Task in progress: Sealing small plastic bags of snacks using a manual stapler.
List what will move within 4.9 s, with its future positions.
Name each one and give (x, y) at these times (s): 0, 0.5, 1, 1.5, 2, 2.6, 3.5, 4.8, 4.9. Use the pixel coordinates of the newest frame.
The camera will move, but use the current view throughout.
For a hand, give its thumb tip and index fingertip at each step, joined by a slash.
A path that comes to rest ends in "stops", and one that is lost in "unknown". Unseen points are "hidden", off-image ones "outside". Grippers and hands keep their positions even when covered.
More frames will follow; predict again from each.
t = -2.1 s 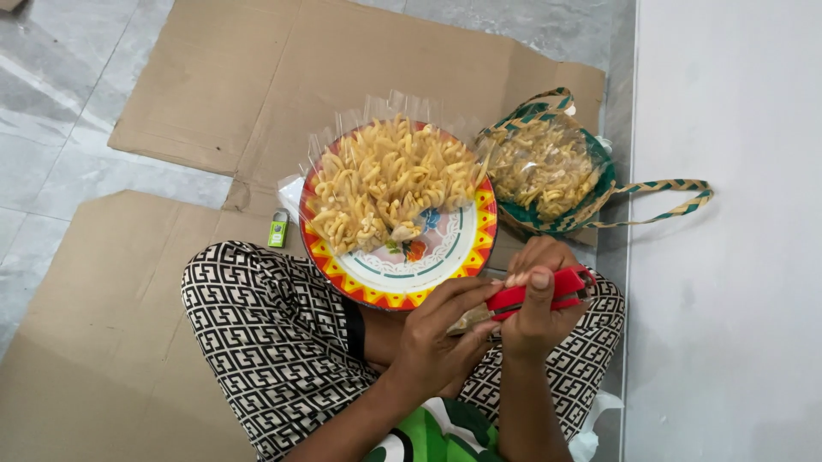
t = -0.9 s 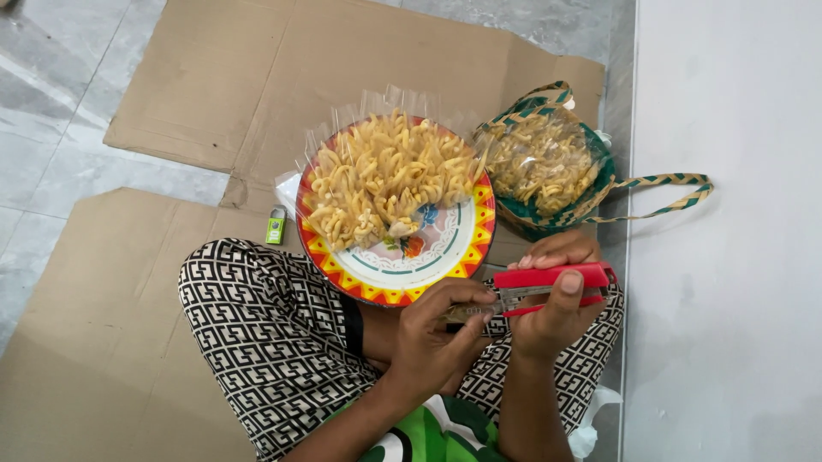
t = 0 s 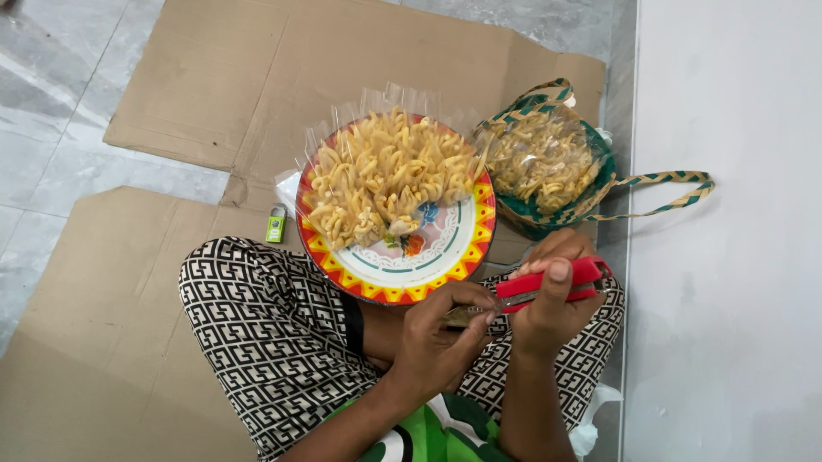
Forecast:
red stapler: (548, 285) (530, 290) (529, 291) (551, 284) (570, 263) (541, 295) (566, 191) (570, 187) (575, 188)
small clear snack bag: (465, 316) (469, 314) (466, 310) (476, 308) (481, 309) (476, 301) (544, 187) hidden hidden
left hand: (488, 320)/(487, 306) (491, 325)/(488, 285) (487, 324)/(485, 291) (486, 319)/(490, 301) (481, 309)/(482, 289) (483, 312)/(487, 295) (150, 276)/(133, 258) (170, 265)/(149, 246) (171, 264)/(152, 247)
right hand: (557, 258)/(544, 269) (519, 267)/(524, 278) (518, 267)/(523, 283) (551, 258)/(551, 268) (577, 241)/(567, 241) (507, 304)/(512, 293) (552, 191)/(563, 182) (557, 186)/(566, 174) (564, 182)/(569, 173)

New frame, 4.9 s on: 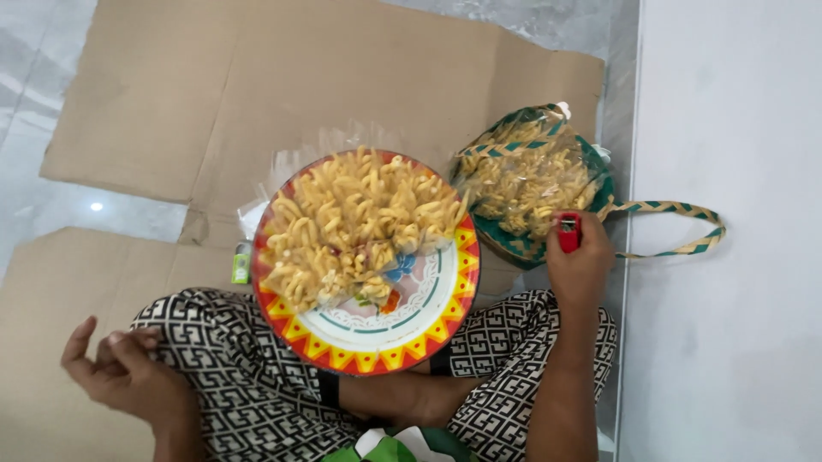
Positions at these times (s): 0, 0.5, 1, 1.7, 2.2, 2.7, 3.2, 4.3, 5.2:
red stapler: (568, 232) (427, 321) (433, 345) (497, 366) (496, 361) (504, 355) (503, 355) (527, 361) (550, 366)
small clear snack bag: (374, 284) (378, 295) (384, 329) (428, 368) (429, 377) (431, 371) (439, 376) (462, 388) (461, 401)
left hand: (115, 339)/(90, 323) (129, 352)/(96, 337) (261, 358)/(245, 347) (415, 364)/(424, 347) (414, 357)/(425, 346) (410, 354)/(418, 347) (422, 361)/(438, 363) (454, 393)/(473, 365) (457, 405)/(474, 381)
right hand: (555, 225)/(561, 216) (419, 332)/(394, 299) (422, 359)/(409, 336) (452, 369)/(458, 356) (455, 360)/(461, 358) (463, 351)/(469, 346) (464, 345)/(469, 339) (488, 349)/(495, 345) (618, 345)/(555, 339)

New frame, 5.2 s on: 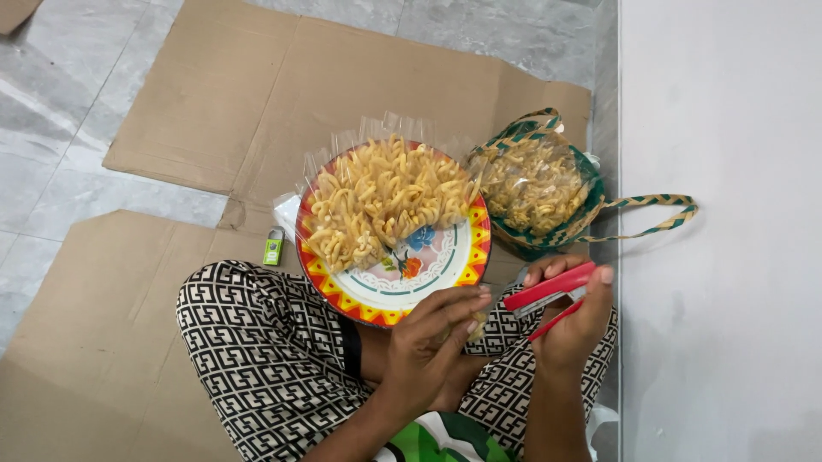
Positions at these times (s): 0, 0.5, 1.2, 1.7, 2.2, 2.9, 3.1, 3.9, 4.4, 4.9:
red stapler: (552, 296) (582, 300) (591, 332) (588, 331) (562, 325) (560, 320) (561, 323) (578, 312) (577, 311) (588, 301)
small clear snack bag: (477, 325) (494, 340) (511, 346) (511, 345) (487, 341) (487, 334) (489, 337) (490, 329) (487, 335) (483, 329)
left hand: (473, 328)/(488, 304) (490, 353)/(510, 324) (506, 369)/(522, 345) (505, 370)/(521, 349) (510, 354)/(507, 303) (507, 350)/(506, 302) (509, 351)/(508, 311) (502, 343)/(501, 321) (500, 330)/(498, 324) (494, 326)/(494, 318)
right hand: (609, 272)/(556, 274) (661, 313)/(585, 274) (660, 359)/(589, 314) (654, 346)/(592, 315) (596, 326)/(556, 310) (596, 314)/(557, 304) (593, 314)/(558, 306) (613, 285)/(577, 296) (629, 290)/(582, 295) (647, 296)/(601, 279)

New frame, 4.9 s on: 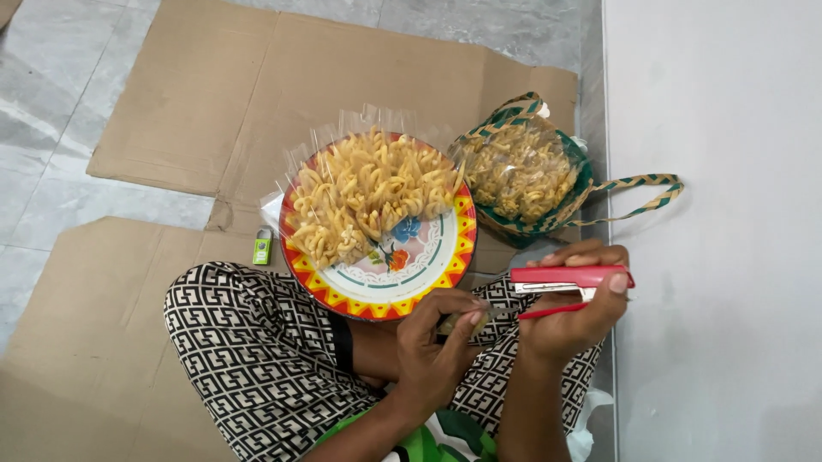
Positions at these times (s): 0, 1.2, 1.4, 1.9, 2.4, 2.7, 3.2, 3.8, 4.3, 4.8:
red stapler: (569, 287) (545, 307) (543, 306) (539, 306) (533, 304) (533, 302) (531, 295) (529, 285) (541, 289) (532, 297)
left hand: (478, 318)/(477, 309) (488, 331)/(484, 320) (491, 333)/(484, 318) (497, 339)/(491, 292) (490, 341)/(489, 293) (491, 336)/(487, 297) (486, 330)/(485, 293) (478, 320)/(472, 311) (476, 317)/(474, 310) (483, 328)/(479, 314)
right hand: (625, 279)/(581, 264) (587, 287)/(553, 288) (577, 282)/(549, 288) (568, 284)/(541, 290) (565, 283)/(536, 290) (561, 277)/(534, 286) (552, 265)/(530, 279) (560, 259)/(526, 267) (579, 273)/(551, 268) (564, 278)/(536, 275)

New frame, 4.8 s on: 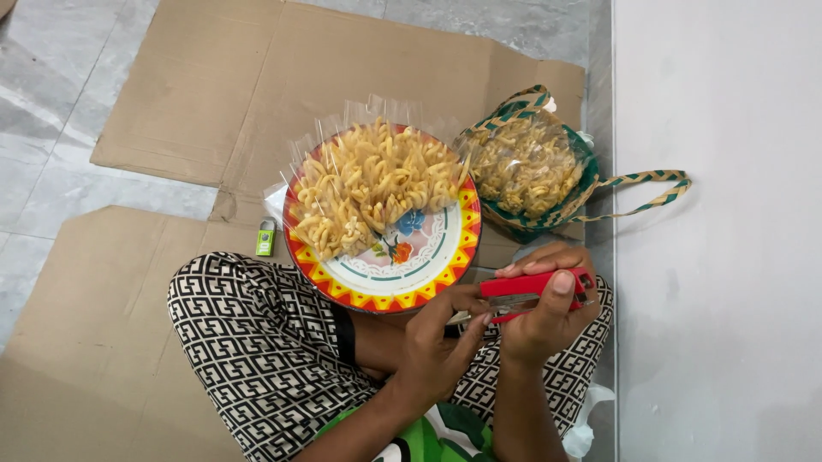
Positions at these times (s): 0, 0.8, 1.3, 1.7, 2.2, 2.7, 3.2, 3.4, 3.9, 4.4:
red stapler: (536, 293) (529, 296) (514, 296) (531, 288) (530, 275) (548, 268) (518, 289) (517, 289) (610, 241) (554, 189)
small clear snack bag: (462, 322) (465, 315) (457, 314) (470, 316) (466, 313) (463, 301) (462, 299) (463, 301) (541, 222) (529, 187)
left hand: (485, 323)/(481, 309) (491, 329)/(485, 286) (477, 326)/(476, 294) (482, 327)/(482, 281) (475, 317)/(484, 296) (457, 300)/(465, 281) (453, 301)/(461, 282) (454, 302)/(461, 284) (241, 268)/(240, 246) (165, 288)/(138, 267)
right hand: (568, 273)/(540, 270) (554, 273)/(529, 281) (524, 268)/(512, 281) (556, 253)/(532, 272) (552, 247)/(527, 255) (514, 262)/(520, 254) (486, 305)/(486, 288) (489, 298)/(486, 290) (581, 232)/(587, 225) (542, 188)/(548, 181)

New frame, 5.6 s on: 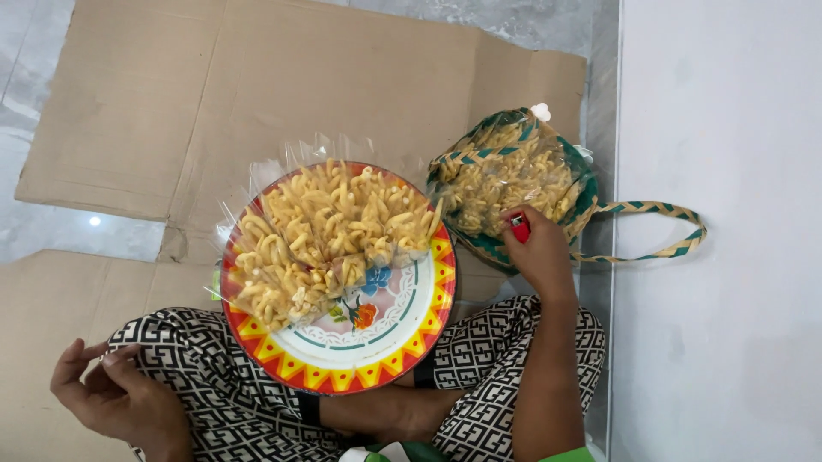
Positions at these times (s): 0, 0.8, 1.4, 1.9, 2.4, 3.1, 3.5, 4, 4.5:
red stapler: (519, 227) (477, 234) (477, 233) (486, 235) (484, 238) (485, 238) (490, 232) (466, 228) (467, 219)
left hand: (115, 360)/(80, 346) (120, 358)/(88, 345) (124, 360)/(91, 343) stops
right hand: (507, 231)/(506, 219) (476, 250)/(476, 240) (477, 249)/(470, 236) (488, 250)/(487, 236) (490, 255)/(489, 239) (492, 255)/(474, 235) (485, 245)/(475, 232) (459, 242)/(452, 215) (459, 229)/(456, 200)

